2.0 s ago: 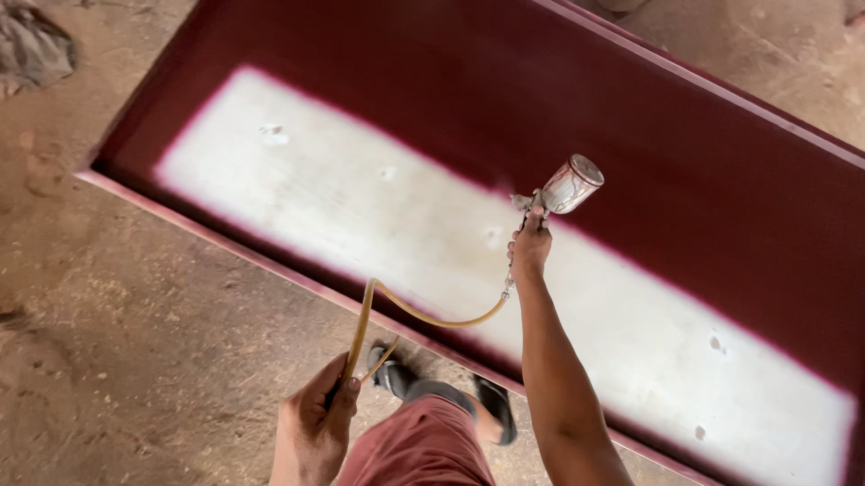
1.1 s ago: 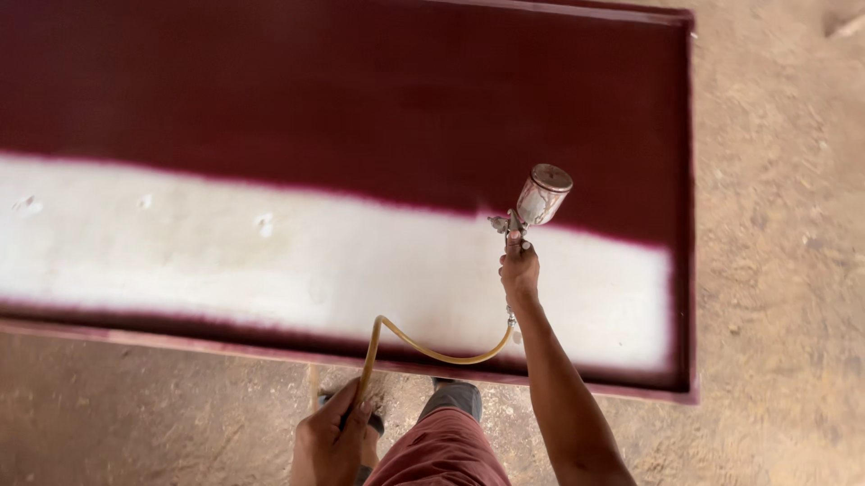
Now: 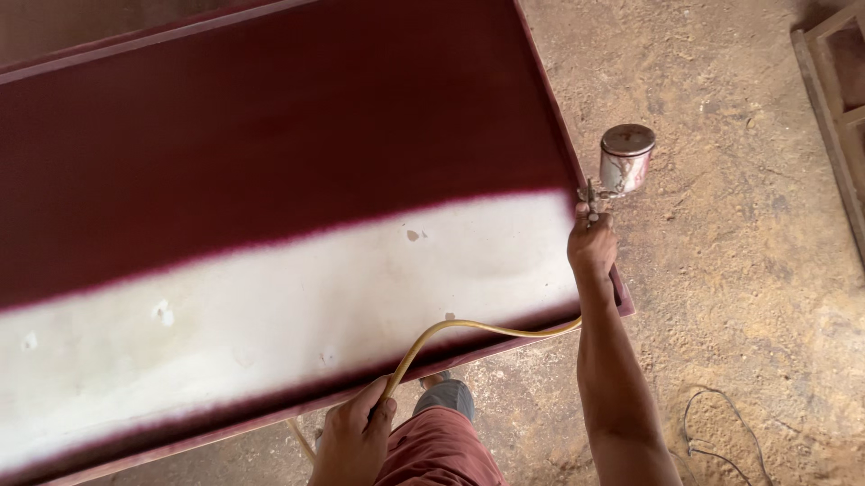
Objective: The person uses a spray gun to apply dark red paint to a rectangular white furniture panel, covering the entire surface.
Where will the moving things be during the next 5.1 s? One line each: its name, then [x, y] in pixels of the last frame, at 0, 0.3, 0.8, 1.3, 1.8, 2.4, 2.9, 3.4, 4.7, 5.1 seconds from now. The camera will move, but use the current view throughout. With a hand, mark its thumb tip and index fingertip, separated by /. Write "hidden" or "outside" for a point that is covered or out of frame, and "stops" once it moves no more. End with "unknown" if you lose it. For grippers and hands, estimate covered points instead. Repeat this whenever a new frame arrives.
metal spray gun with paint cup: [608, 186] [551, 198] [418, 193] [215, 204] [89, 227] outside outside [85, 232] [434, 184] [529, 174]
yellow air hose: [447, 324] [385, 331] [229, 376] outside outside outside outside outside [325, 362] [409, 333]
left hand: [389, 396]/[390, 372] [339, 407]/[342, 384] [199, 471]/[202, 441] outside outside outside outside outside [330, 438]/[322, 416] [395, 410]/[390, 392]
right hand: [580, 202]/[591, 222] [536, 209]/[543, 228] [405, 203]/[415, 226] [206, 213]/[223, 234] [75, 237]/[106, 254] outside outside/[16, 303] [79, 245]/[110, 261] [429, 201]/[437, 226] [522, 188]/[521, 214]

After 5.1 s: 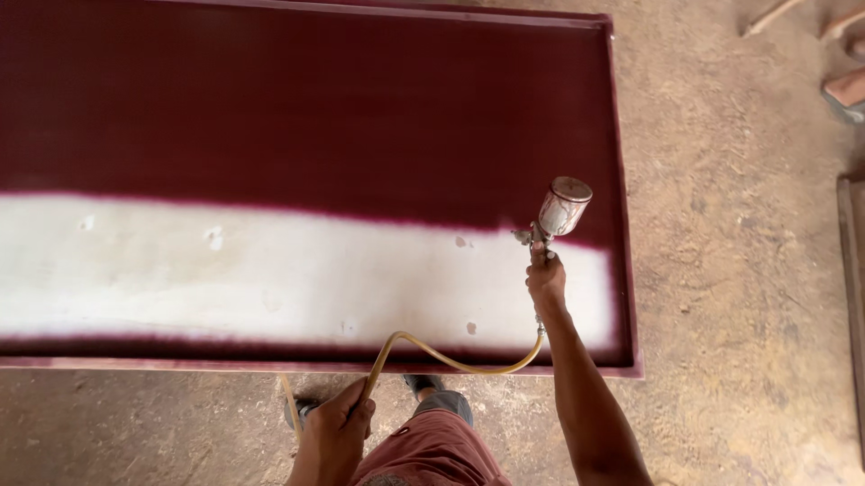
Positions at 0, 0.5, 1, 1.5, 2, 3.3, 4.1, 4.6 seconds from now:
metal spray gun with paint cup: [547, 229] [635, 244] [600, 249] [418, 200] [237, 186] [30, 164] [190, 175] [306, 193]
yellow air hose: [403, 335] [472, 321] [421, 332] [210, 345] outside outside outside [114, 367]
left hand: [371, 399]/[370, 383] [428, 369]/[430, 373] [381, 390]/[382, 389] [164, 428]/[170, 410] outside outside outside [108, 462]/[107, 432]
right hand: [538, 240]/[530, 263] [616, 251]/[612, 270] [583, 250]/[585, 270] [407, 205]/[408, 231] [224, 189]/[235, 215] [16, 171]/[42, 195] [179, 180]/[194, 204] [298, 199]/[301, 218]

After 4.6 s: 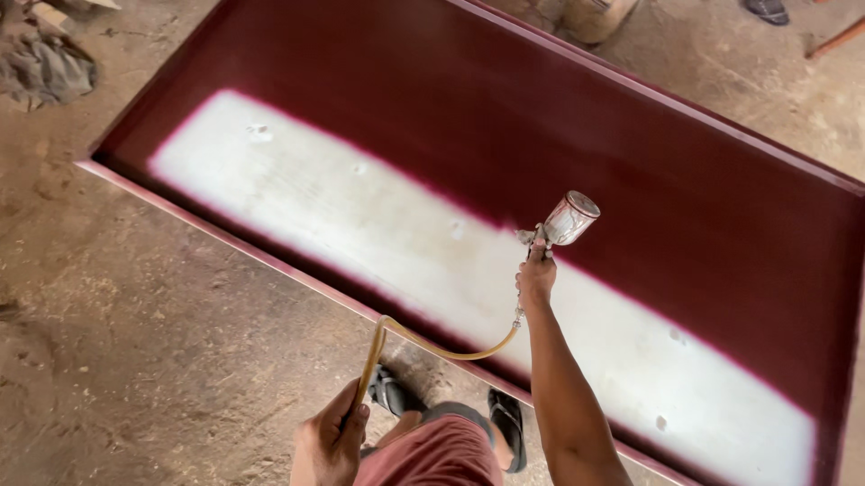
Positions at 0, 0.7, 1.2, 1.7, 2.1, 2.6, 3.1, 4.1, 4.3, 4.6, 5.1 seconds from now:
metal spray gun with paint cup: [549, 234] [698, 328] [757, 385] [847, 433] [787, 412] [671, 305] [505, 218] [304, 121] [308, 122] [290, 105] [218, 177]
yellow air hose: [387, 321] [607, 396] [655, 421] [719, 447] [663, 417] [520, 352] [325, 294] [166, 264] [182, 268] [184, 255] [141, 302]
left hand: [362, 405]/[360, 376] [590, 466]/[580, 427] [617, 460]/[614, 444] [663, 467]/[655, 456] [618, 457]/[611, 435] [479, 409]/[476, 387] [287, 372]/[283, 349] [150, 356]/[145, 344] [162, 361]/[157, 349] [162, 359]/[159, 348] [129, 366]/[128, 357]
right hand: [542, 236]/[528, 252] [686, 334]/[667, 352] [745, 391]/[718, 406] [823, 429]/[807, 448] [771, 409]/[748, 427] [661, 306]/[639, 323] [497, 220]/[488, 239] [298, 132]/[300, 157] [300, 134]/[306, 158] [284, 118]/[293, 141] [224, 193]/[245, 210]

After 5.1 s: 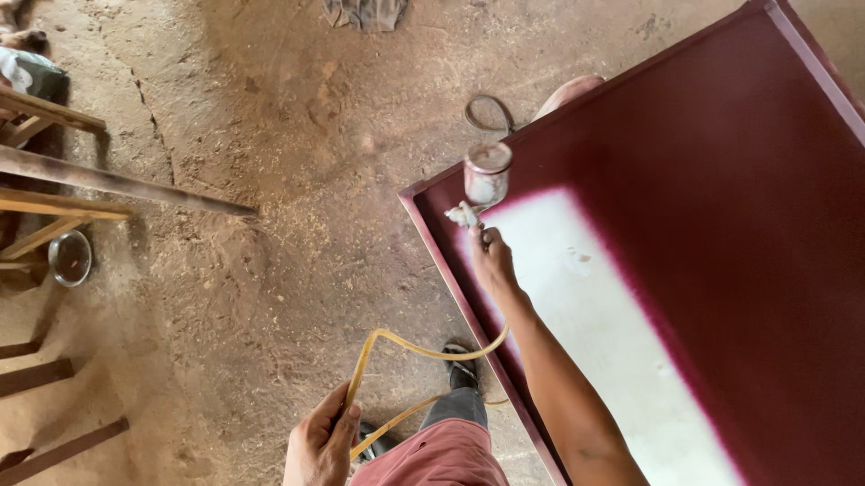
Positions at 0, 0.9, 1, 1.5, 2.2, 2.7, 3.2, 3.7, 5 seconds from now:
metal spray gun with paint cup: [477, 205] [469, 202] [480, 210] [518, 276] [582, 420] outside outside outside outside
yellow air hose: [380, 332] [343, 326] [344, 328] [338, 374] outside outside outside outside outside
left hand: [355, 406]/[351, 381] [336, 406]/[333, 381] [336, 407]/[334, 382] [303, 451]/[313, 422] outside outside outside outside outside
right hand: [476, 228]/[480, 246] [459, 223]/[464, 234] [470, 231]/[474, 245] [502, 293]/[502, 305] [563, 439]/[552, 441] outside outside outside outside

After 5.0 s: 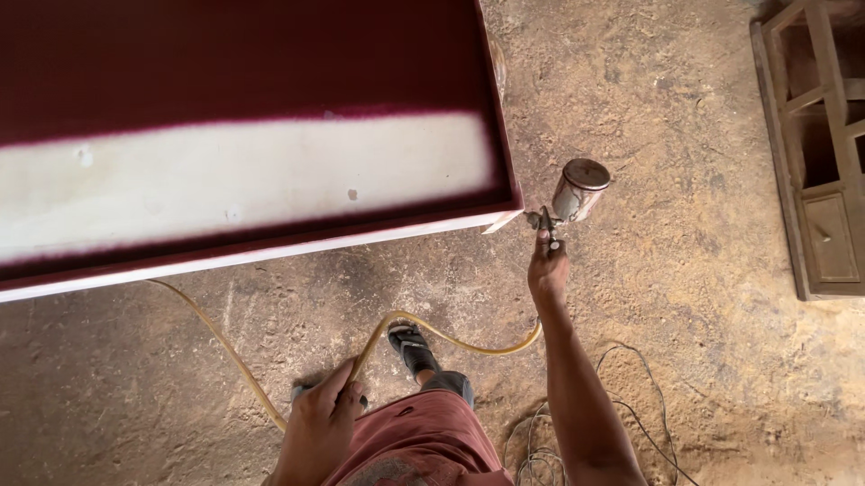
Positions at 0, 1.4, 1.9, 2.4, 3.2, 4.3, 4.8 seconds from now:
metal spray gun with paint cup: [557, 217] [565, 202] [492, 213] [359, 223] [59, 273] outside [44, 263]
yellow air hose: [396, 315] [439, 331] [330, 325] [166, 392] outside outside outside
left hand: [356, 383]/[363, 384] [381, 382]/[382, 360] [286, 398]/[289, 374] outside/[119, 459] outside outside outside
right hand: [543, 230]/[542, 247] [565, 228]/[571, 235] [489, 233]/[481, 248] [354, 248]/[362, 261] [56, 298]/[98, 301] outside [37, 284]/[77, 294]

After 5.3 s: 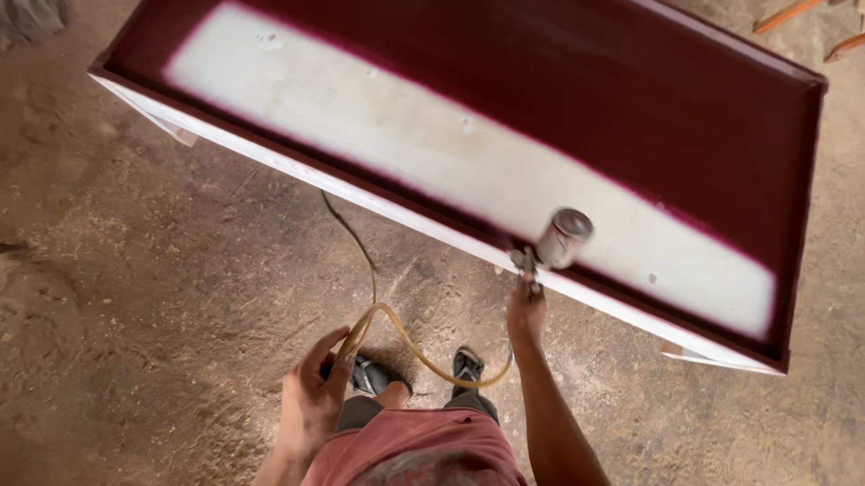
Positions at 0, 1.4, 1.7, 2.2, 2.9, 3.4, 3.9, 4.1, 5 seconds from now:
metal spray gun with paint cup: [542, 257] [648, 272] [594, 256] [532, 264] [547, 198] [698, 118] [459, 163] [474, 160] [506, 334]
yellow air hose: [381, 306] [490, 265] [456, 255] [414, 277] [399, 265] [504, 314] [282, 443] [204, 387] [232, 436]
left hand: [344, 361]/[346, 336] [568, 398]/[564, 382] [539, 368]/[543, 372] [497, 379]/[502, 375] [496, 396]/[482, 372] [312, 401]/[313, 394] outside outside [480, 429]/[496, 416]
right hand: [524, 275]/[516, 287] [678, 371]/[591, 308] [634, 356]/[559, 294] [568, 354]/[512, 293] [500, 286]/[510, 261] [624, 182]/[638, 158] [440, 242]/[436, 221] [460, 243]/[455, 218] [468, 421]/[459, 393]

